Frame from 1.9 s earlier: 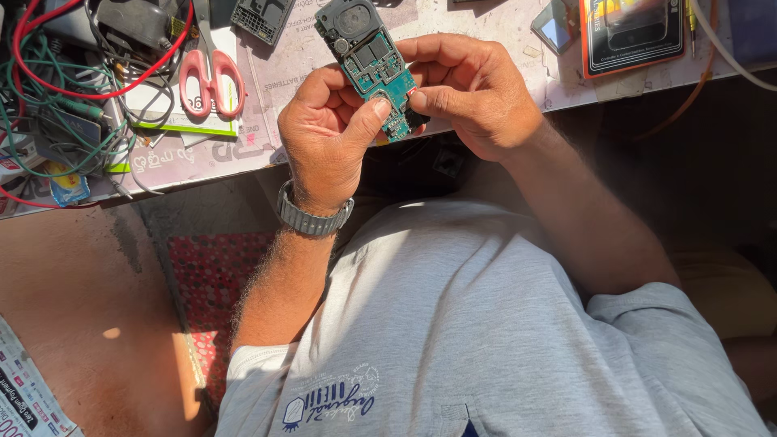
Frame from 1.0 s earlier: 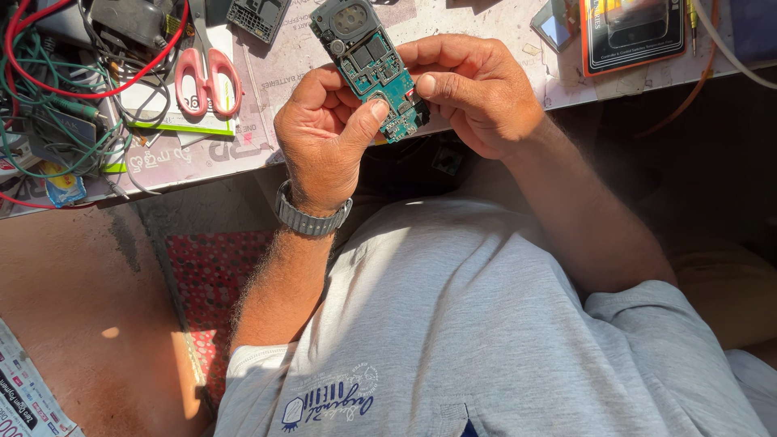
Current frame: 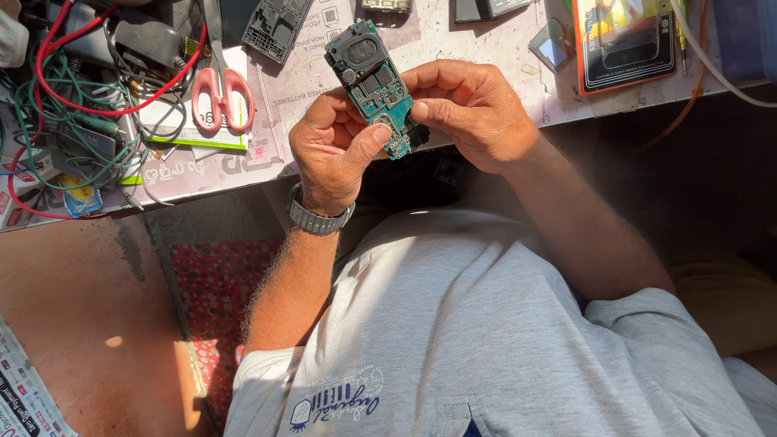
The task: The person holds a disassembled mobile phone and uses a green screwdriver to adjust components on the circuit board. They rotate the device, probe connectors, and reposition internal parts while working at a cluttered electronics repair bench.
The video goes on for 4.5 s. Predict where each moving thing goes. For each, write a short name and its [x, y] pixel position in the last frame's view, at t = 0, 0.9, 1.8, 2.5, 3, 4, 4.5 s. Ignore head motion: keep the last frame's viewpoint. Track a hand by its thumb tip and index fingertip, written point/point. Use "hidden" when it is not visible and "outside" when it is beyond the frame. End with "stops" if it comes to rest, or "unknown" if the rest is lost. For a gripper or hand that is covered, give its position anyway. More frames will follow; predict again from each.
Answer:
left hand: [384, 128]/[368, 103] [372, 120]/[381, 105] stops
right hand: [419, 110]/[395, 88] [422, 119]/[408, 94] [424, 117]/[411, 92] [425, 114]/[411, 94] [424, 117]/[410, 95] [426, 115]/[413, 92] [427, 115]/[414, 90]

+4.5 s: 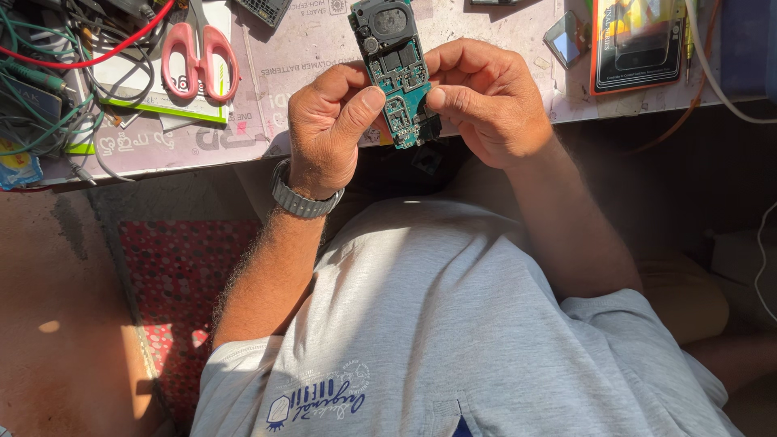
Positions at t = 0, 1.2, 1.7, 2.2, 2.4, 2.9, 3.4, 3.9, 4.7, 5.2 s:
phone circuit board with screen and speaker: [396, 70] [396, 70] [407, 73] [411, 84] stops
left hand: [375, 95]/[386, 85] [376, 94]/[387, 84] [391, 96]/[396, 84] [401, 94]/[402, 91] [399, 92]/[401, 90] [399, 92]/[399, 93] [398, 91]/[398, 94] [397, 91]/[397, 93] [397, 85]/[398, 87] [393, 74]/[397, 65]
right hand: [437, 97]/[423, 68] [437, 97]/[423, 70] [408, 70]/[409, 62] [406, 75]/[421, 77] [404, 75]/[408, 76] [403, 73]/[397, 66] [403, 72]/[400, 70] [412, 75]/[398, 70] [414, 64]/[405, 64] [415, 59]/[423, 76]

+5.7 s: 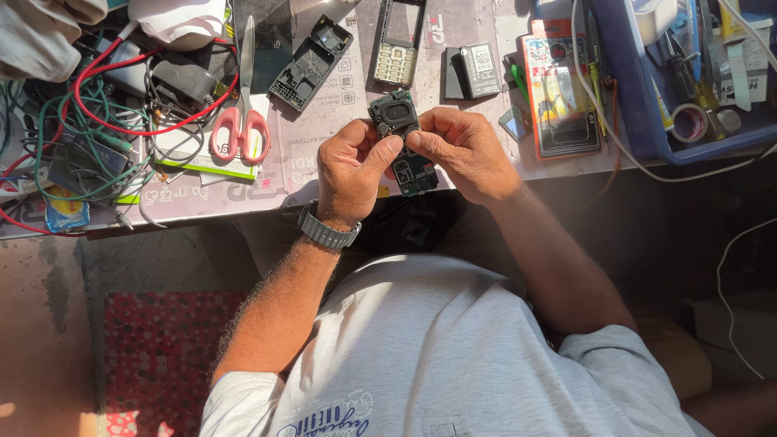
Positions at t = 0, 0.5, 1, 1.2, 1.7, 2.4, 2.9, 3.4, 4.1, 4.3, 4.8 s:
phone circuit board with screen and speaker: [403, 143] [407, 146] [406, 143] [408, 146] [400, 124] [363, 119] [367, 123] [387, 126] [391, 129] [388, 133] [403, 159]
left hand: [396, 140]/[397, 139] [381, 113]/[387, 106] [382, 101]/[387, 97] [376, 104]/[386, 96] [384, 116]/[389, 84] [330, 98]/[365, 86] [330, 105]/[366, 82] [373, 110]/[396, 94] [354, 106]/[393, 79] [358, 105]/[399, 85] [361, 104]/[438, 110]
right hand: [417, 138]/[412, 142] [415, 142]/[415, 145] [438, 136]/[404, 134] [433, 149]/[403, 132] [407, 148]/[405, 115] [439, 135]/[441, 120] [402, 161]/[397, 139] [413, 151]/[413, 148] [423, 149]/[419, 149] [408, 157]/[409, 157] [421, 154]/[360, 89]

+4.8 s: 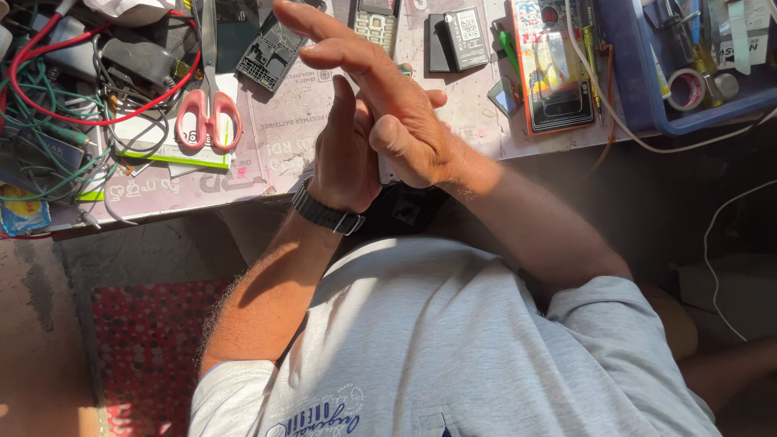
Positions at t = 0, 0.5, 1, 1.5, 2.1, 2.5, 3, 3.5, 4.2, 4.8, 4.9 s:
left hand: [331, 77]/[416, 80] [386, 152]/[403, 82] [369, 165]/[404, 91] [373, 170]/[404, 103] [373, 168]/[405, 103] [371, 173]/[404, 109] [376, 168]/[409, 112] [377, 167]/[407, 106] [376, 165]/[406, 107] [372, 122]/[394, 69] [381, 127]/[401, 70]
right hand: [394, 131]/[323, 59] [469, 83]/[421, 20] [420, 221]/[378, 133] [398, 215]/[362, 124] [403, 212]/[372, 118] [411, 212]/[373, 125] [411, 207]/[371, 118] [408, 202]/[374, 114] [417, 180]/[391, 94] [404, 148]/[410, 115] [399, 144]/[395, 125]

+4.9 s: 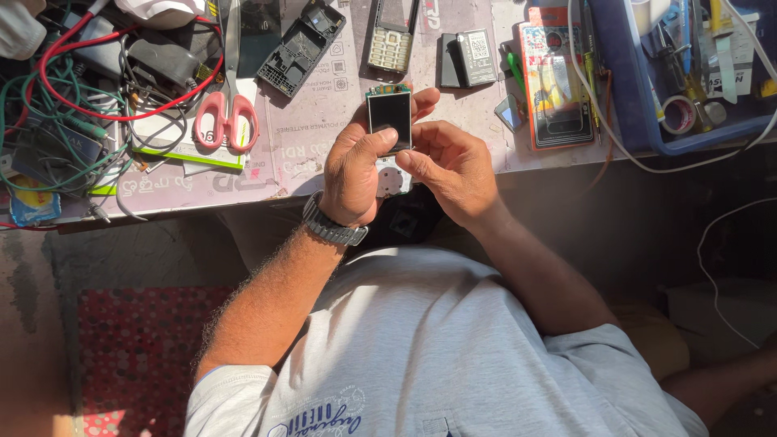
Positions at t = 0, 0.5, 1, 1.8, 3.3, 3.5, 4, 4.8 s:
phone circuit board with screen and speaker: [391, 140] [396, 138] [377, 132] [361, 148] [379, 156] [379, 150] [389, 152] [394, 146]
left hand: [390, 139]/[411, 86] [393, 142]/[398, 83] [372, 113]/[390, 81] [351, 132]/[384, 114] [371, 145]/[399, 133] [382, 144]/[402, 123] [387, 158]/[410, 138] [388, 161]/[405, 119]
right hand: [405, 156]/[402, 137] [410, 146]/[409, 138] [387, 152]/[388, 134] [424, 118]/[430, 113] [426, 113]/[435, 109] [423, 113]/[433, 104] [396, 151]/[409, 101] [398, 152]/[411, 102]

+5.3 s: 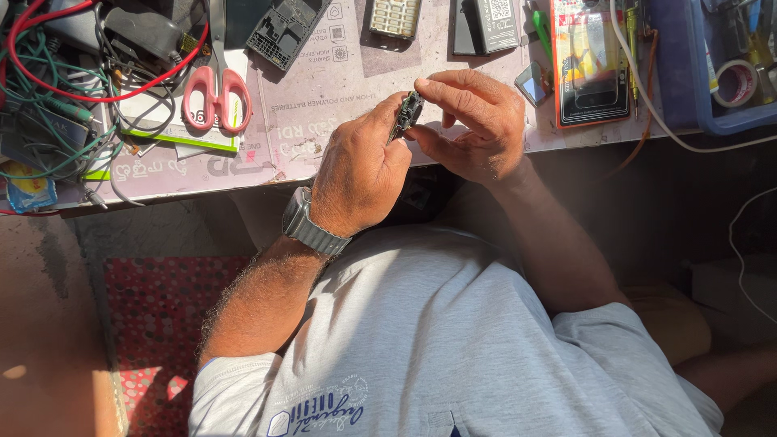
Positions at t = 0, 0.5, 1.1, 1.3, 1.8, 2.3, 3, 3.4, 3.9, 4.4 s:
phone circuit board with screen and speaker: [402, 125] [399, 127] [396, 138] [396, 140] [392, 131] [404, 122] [388, 109] [372, 131] stops
left hand: [394, 142]/[405, 92] [394, 139]/[412, 97] [398, 139]/[416, 134] [398, 140]/[418, 133] [391, 127]/[416, 103] [403, 124]/[411, 90] [364, 97]/[393, 50] [295, 88]/[398, 66] [300, 92]/[399, 71] [304, 87]/[403, 72]
right hand: [406, 131]/[417, 81] [408, 130]/[419, 81] [409, 130]/[419, 82] [406, 131]/[418, 83] [409, 129]/[428, 63] [418, 121]/[429, 76] [384, 128]/[392, 96] [355, 161]/[362, 108] [349, 163]/[354, 102] [358, 162]/[380, 96]

